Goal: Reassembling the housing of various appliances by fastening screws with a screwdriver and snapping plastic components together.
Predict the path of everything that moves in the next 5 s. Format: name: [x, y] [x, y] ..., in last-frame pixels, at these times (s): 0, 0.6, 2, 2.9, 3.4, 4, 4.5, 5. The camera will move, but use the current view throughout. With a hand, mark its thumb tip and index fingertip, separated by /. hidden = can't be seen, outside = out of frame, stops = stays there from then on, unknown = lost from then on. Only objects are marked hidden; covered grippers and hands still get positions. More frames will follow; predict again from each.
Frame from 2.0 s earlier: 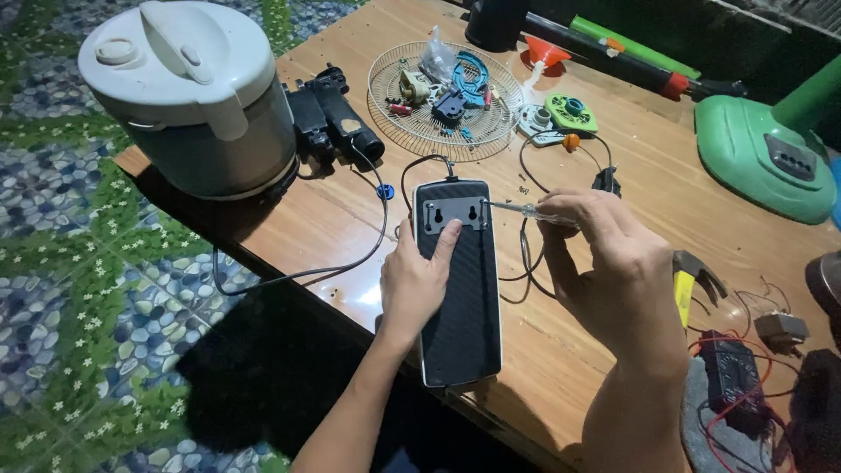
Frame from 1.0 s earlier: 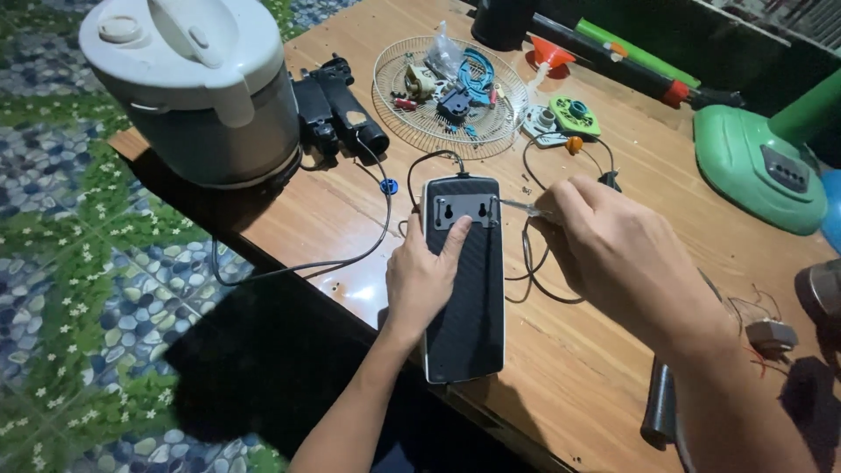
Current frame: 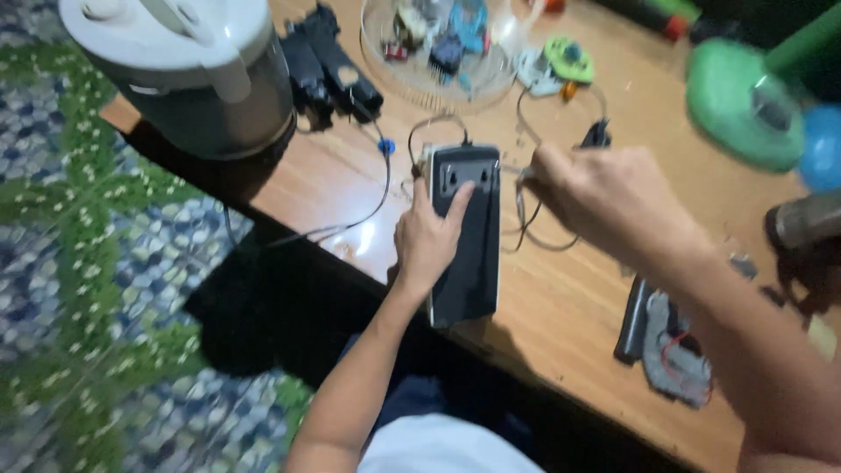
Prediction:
clear-handled screwdriver: [527, 172] [548, 170] [543, 170] [544, 171] [542, 170] [546, 174] [536, 174] [549, 174]
left hand: [476, 180]/[436, 184] [481, 188]/[450, 197] stops
right hand: [538, 178]/[552, 171] [553, 181]/[566, 161] [544, 174]/[558, 166] [548, 183]/[550, 164] [546, 181]/[559, 174] [554, 189]/[567, 168] [542, 184]/[551, 176] [562, 187]/[562, 174]

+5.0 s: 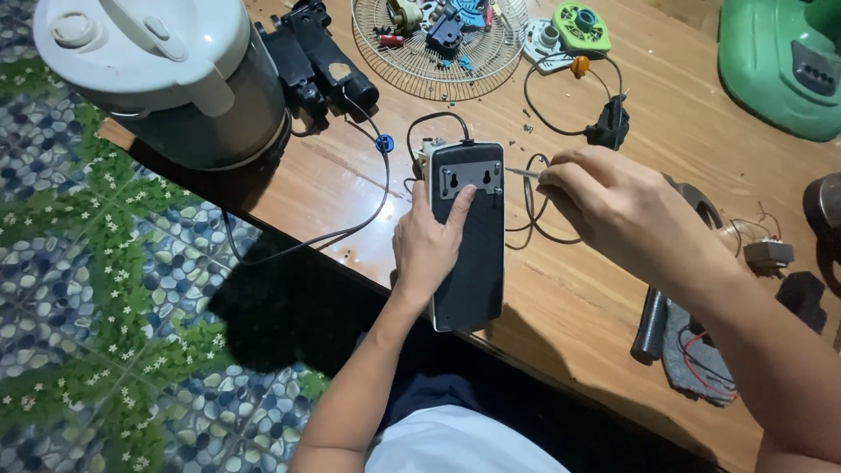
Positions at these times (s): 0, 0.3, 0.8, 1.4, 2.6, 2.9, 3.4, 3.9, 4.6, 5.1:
right hand: [552, 189]/[552, 176] [550, 191]/[547, 174] [551, 193]/[549, 175] [549, 194]/[547, 176] [547, 187]/[546, 173] [542, 192]/[544, 179] [538, 185]/[560, 176] [548, 197]/[553, 153] [526, 188]/[563, 185] [550, 185]/[551, 151]

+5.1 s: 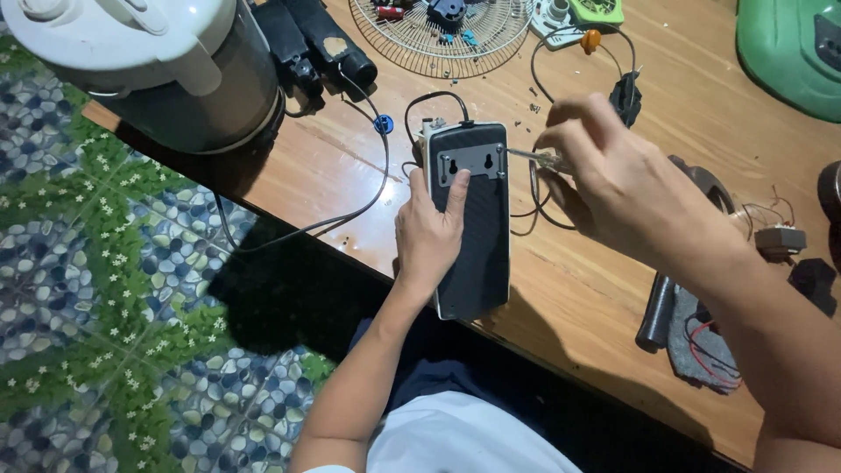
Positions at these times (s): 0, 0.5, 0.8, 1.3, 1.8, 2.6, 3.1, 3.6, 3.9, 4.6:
clear-handled screwdriver: [544, 159] [537, 156] [541, 158] [532, 153] [535, 154] [541, 152] [539, 149] [536, 153] [540, 153] [490, 169]
left hand: [465, 178]/[439, 191] [464, 177]/[440, 191] [465, 176]/[440, 191] [465, 177]/[438, 189] [437, 177]/[440, 193] [446, 178]/[442, 191] stops
right hand: [558, 166]/[561, 129] [554, 167]/[555, 153] [554, 174]/[556, 143] [547, 157]/[551, 150] [549, 165]/[540, 137] [559, 161]/[561, 143] [555, 159]/[568, 148] [549, 165]/[559, 154] [556, 169]/[561, 154] [507, 185]/[509, 171]

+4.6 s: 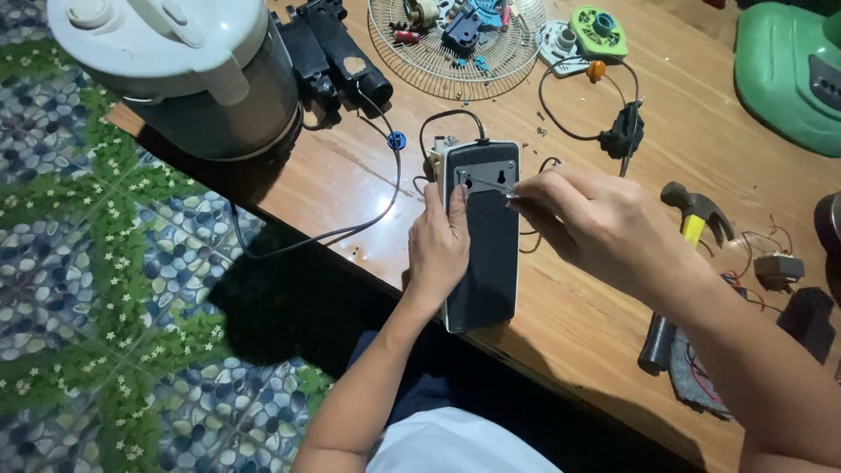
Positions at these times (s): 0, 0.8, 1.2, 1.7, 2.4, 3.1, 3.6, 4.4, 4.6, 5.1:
clear-handled screwdriver: [507, 191] [503, 189] [503, 190] [494, 188] [489, 192] [492, 186] [498, 189] [502, 186] stops
right hand: [523, 207]/[525, 193] [526, 204]/[530, 194] [525, 201]/[535, 195] [513, 203]/[510, 177] [491, 205]/[518, 200] [489, 194]/[527, 194] [506, 201]/[525, 184] [506, 199]/[528, 174] [510, 194]/[529, 185] [490, 188]/[537, 193]

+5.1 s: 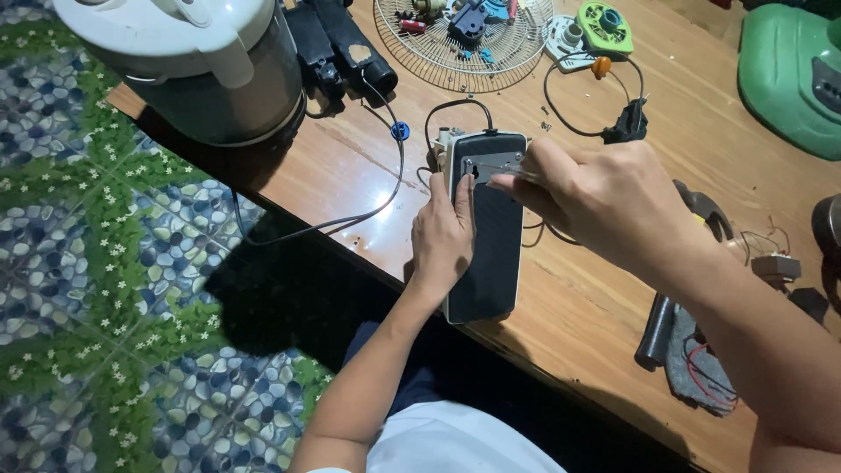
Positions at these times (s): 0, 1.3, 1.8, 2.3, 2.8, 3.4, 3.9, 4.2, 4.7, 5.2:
left hand: [466, 181]/[455, 190] [464, 181]/[454, 191] [466, 182]/[454, 190] [466, 183]/[454, 190] [466, 181]/[457, 187] [467, 184]/[457, 189] [470, 183]/[457, 188] [472, 182]/[456, 188] [488, 188]/[457, 187] [489, 188]/[459, 188]
right hand: [500, 176]/[548, 182] [528, 188]/[535, 149] [532, 178]/[534, 152] [502, 187]/[533, 177] [514, 177]/[528, 165] [514, 178]/[530, 164] [534, 185]/[524, 162] stops

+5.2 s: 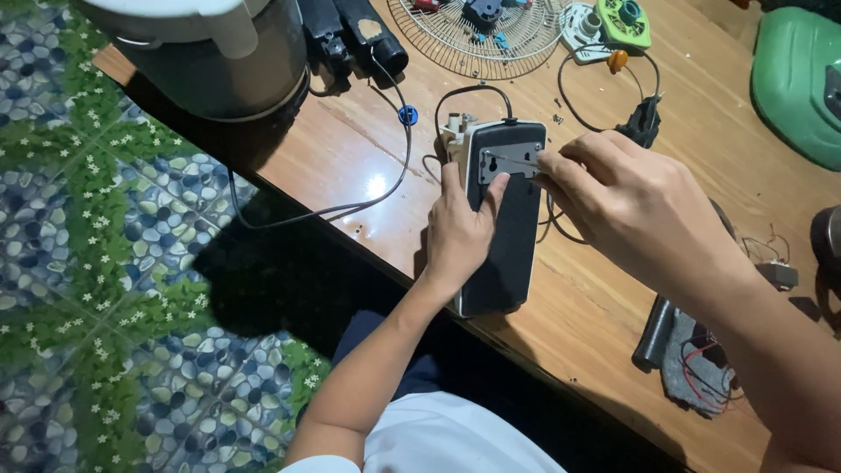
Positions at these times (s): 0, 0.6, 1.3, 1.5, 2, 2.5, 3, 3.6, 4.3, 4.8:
right hand: [549, 176]/[547, 157] [556, 176]/[552, 155] [554, 174]/[568, 164] [569, 167]/[555, 153] [565, 191]/[558, 158] [554, 177]/[554, 173] [538, 177]/[554, 167] [539, 173]/[553, 163] [538, 174]/[549, 164] [535, 172]/[550, 156]

